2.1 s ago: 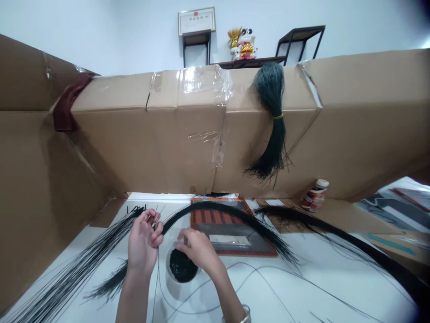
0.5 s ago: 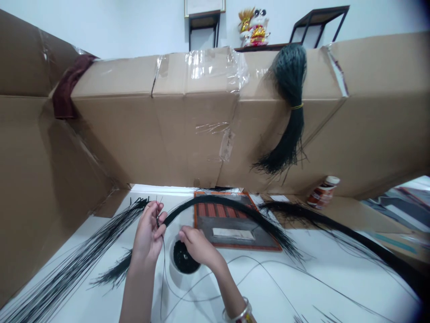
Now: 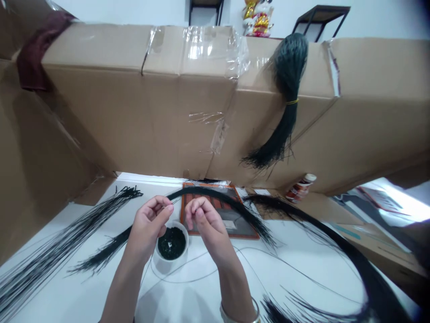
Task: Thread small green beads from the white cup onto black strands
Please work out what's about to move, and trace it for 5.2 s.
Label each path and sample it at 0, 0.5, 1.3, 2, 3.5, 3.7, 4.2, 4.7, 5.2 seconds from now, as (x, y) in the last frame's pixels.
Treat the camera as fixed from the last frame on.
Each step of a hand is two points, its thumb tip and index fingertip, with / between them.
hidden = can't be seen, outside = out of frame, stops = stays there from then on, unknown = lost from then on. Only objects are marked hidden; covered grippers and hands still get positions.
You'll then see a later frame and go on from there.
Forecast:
black strand with green beads: (160, 212) (164, 232) (164, 234) (163, 232) (170, 231) (169, 231) (169, 230) (170, 230) (166, 220)
left hand: (177, 202)/(170, 205) (180, 224)/(174, 219) (181, 224)/(175, 216) (175, 220)/(173, 217) (178, 219)/(171, 232) (177, 218)/(171, 231) (177, 217)/(171, 230) (178, 221)/(173, 233) (168, 211)/(167, 217)
right hand: (196, 208)/(193, 215) (195, 217)/(194, 219) (190, 221)/(190, 222) (186, 220)/(188, 219) (184, 222)/(187, 222) (183, 223)/(186, 223) (183, 222)/(187, 224) (180, 225)/(184, 225) (165, 226)/(165, 227)

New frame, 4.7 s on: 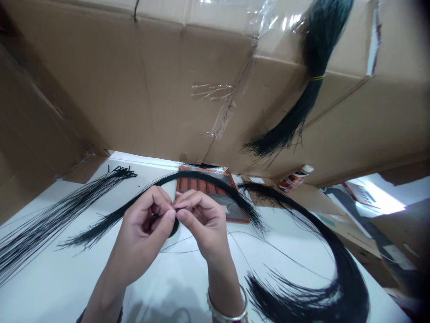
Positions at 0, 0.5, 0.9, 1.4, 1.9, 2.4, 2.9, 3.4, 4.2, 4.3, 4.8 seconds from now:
black strand with green beads: (164, 214) (160, 202) (129, 222) (124, 218) (151, 192) (159, 209) (158, 211) (157, 209) (158, 212) stops
left hand: (173, 205)/(167, 217) (162, 194)/(161, 199) (140, 187)/(135, 190) (137, 187)/(131, 190) (146, 188)/(142, 195) (164, 201)/(163, 209) (166, 200)/(165, 209) (165, 199)/(164, 207) (167, 201)/(166, 211) stops
right hand: (175, 209)/(180, 209) (158, 209)/(159, 210) (163, 212)/(161, 209) (159, 214)/(162, 211) (177, 188)/(174, 192) (182, 192)/(182, 194) (182, 193)/(179, 197) (178, 193)/(175, 192) stops

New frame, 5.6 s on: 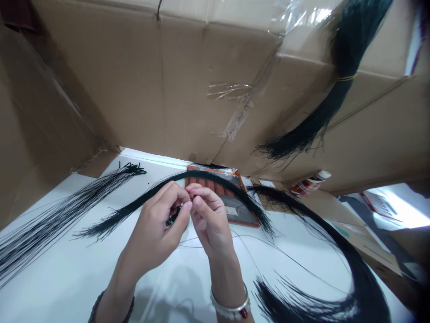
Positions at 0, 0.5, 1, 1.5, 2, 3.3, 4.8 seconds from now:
black strand with green beads: (175, 211) (177, 211) (176, 211) (186, 201) (191, 197) (194, 195) (221, 197)
left hand: (186, 202)/(185, 211) (188, 202)/(187, 211) (186, 201)/(185, 210) (188, 197)/(190, 194) (189, 194)/(188, 201) (184, 193)/(183, 206) (207, 199)/(206, 207)
right hand: (193, 197)/(194, 191) (196, 199)/(197, 198) (193, 202)/(198, 201) (178, 204)/(186, 206) (193, 195)/(193, 198) (216, 190)/(202, 187) (250, 186)/(243, 192)

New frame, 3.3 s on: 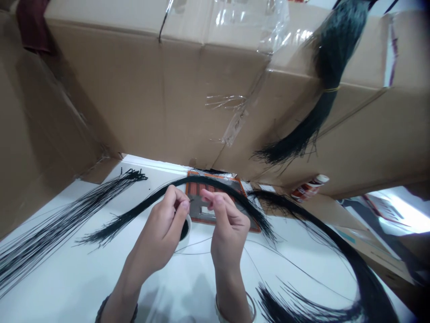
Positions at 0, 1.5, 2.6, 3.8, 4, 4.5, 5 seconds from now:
black strand with green beads: (193, 199) (219, 202) (210, 203) (207, 202) (205, 202) (197, 206) (163, 198)
left hand: (184, 198)/(183, 211) (207, 204)/(205, 211) (200, 205)/(192, 215) (187, 192)/(187, 208) (187, 191)/(188, 203) (196, 205)/(195, 210) (170, 191)/(169, 195)
right hand: (214, 194)/(202, 192) (246, 190)/(240, 197) (231, 191)/(228, 202) (229, 194)/(226, 203) (228, 193)/(225, 203) (203, 199)/(202, 209) (169, 222)/(171, 220)

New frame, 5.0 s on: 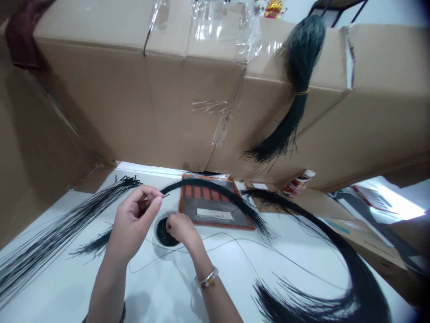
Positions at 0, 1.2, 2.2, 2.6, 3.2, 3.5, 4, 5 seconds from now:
black strand with green beads: (153, 201) (150, 203) (161, 213) (161, 213) (156, 211) stops
left hand: (160, 194)/(160, 197) (160, 194)/(159, 199) (175, 207)/(171, 213) (174, 207)/(172, 213) (170, 202)/(169, 208) (171, 204)/(170, 210) (172, 207)/(170, 212) (171, 208)/(168, 215)
right hand: (164, 225)/(167, 223) (162, 217)/(165, 219) (186, 203)/(186, 209) (185, 203)/(186, 209) (180, 206)/(183, 208) (180, 205)/(182, 208) (182, 205)/(183, 209) (178, 207)/(180, 211)

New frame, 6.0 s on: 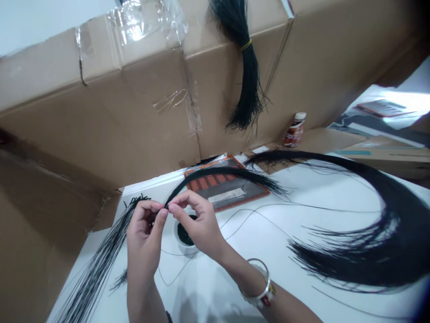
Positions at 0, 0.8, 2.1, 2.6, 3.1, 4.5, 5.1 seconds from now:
black strand with green beads: (163, 209) (177, 205) (173, 200) (172, 199) (173, 201) (170, 246) (182, 230)
left hand: (165, 206)/(160, 208) (170, 207)/(169, 205) (164, 206)/(162, 207) (163, 206)/(161, 208) (165, 207)/(163, 209) (170, 221)/(174, 231) (180, 229)/(194, 233)
right hand: (170, 204)/(170, 208) (194, 184)/(194, 190) (191, 188)/(191, 193) (185, 195)/(186, 195) (183, 195)/(184, 197) (169, 254)/(156, 239) (174, 237)/(172, 232)

